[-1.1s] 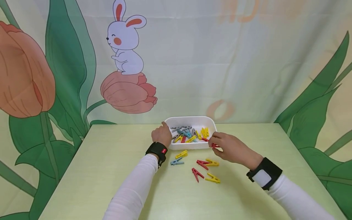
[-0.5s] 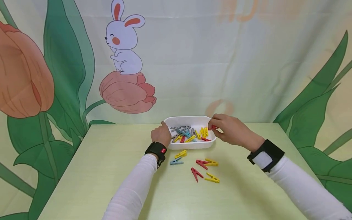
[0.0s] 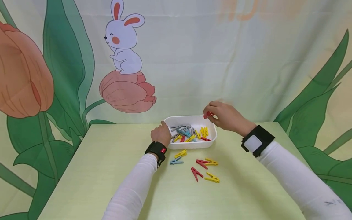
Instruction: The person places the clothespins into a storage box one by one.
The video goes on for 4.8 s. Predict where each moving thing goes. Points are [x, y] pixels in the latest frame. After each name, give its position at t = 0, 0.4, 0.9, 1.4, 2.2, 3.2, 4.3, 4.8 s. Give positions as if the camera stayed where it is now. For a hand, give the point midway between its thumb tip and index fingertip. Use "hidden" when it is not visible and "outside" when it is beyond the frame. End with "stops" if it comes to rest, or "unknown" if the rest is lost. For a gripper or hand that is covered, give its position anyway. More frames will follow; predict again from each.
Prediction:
red clothespin: [208, 114] [207, 111] [201, 114] [194, 126] stops
right hand: [199, 117] [198, 113] [192, 115] [189, 113] [194, 113] [201, 137] [201, 169] [203, 175]

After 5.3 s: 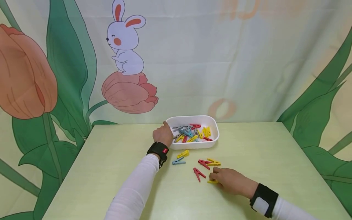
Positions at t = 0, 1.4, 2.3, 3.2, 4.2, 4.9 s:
yellow clothespin: [213, 180] [209, 133] [195, 116] [191, 131] stops
right hand: [205, 175] [202, 134] [187, 117] [186, 122] [186, 138] [188, 170]

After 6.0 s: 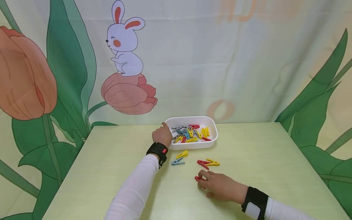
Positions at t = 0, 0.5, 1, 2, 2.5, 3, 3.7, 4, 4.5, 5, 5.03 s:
red clothespin: [199, 178] [202, 185] [202, 176] [206, 142] [205, 126] [198, 117] [194, 116] [194, 119] [192, 132] stops
right hand: [195, 183] [195, 182] [196, 175] [201, 145] [200, 130] [191, 119] [186, 118] [186, 120] [188, 123] [200, 126] [201, 127]

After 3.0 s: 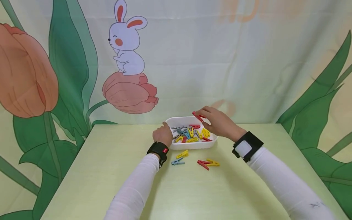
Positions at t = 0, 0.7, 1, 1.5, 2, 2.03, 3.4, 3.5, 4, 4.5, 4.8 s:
red clothespin: [199, 117] [194, 116] [195, 119] [192, 132] stops
yellow clothespin: [213, 163] [213, 163] [213, 163] [213, 163] [213, 163] [213, 163] [213, 163] [214, 166] [214, 171] [209, 170] [207, 160]
right hand: [192, 119] [187, 118] [187, 120] [189, 123] [201, 126] [201, 127] [203, 162] [204, 163] [205, 164] [199, 163] [198, 156]

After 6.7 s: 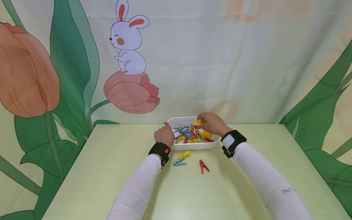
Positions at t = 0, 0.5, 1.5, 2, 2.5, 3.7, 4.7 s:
yellow clothespin: [199, 123] [196, 132] stops
left hand: [165, 125] [166, 125] [166, 125] [166, 125] [165, 126] [179, 156] [175, 163]
right hand: [192, 122] [189, 119] [209, 125] [209, 126] stops

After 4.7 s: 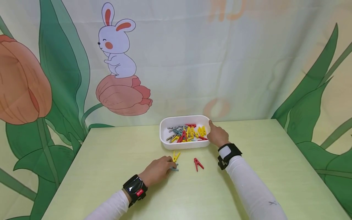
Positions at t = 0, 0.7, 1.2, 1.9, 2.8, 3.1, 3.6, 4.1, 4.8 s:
blue clothespin: [173, 167] [182, 161] [177, 134] [177, 121] [181, 123] [180, 131] stops
left hand: [170, 162] [178, 158] [175, 132] [175, 120] [180, 121] [182, 121] unknown

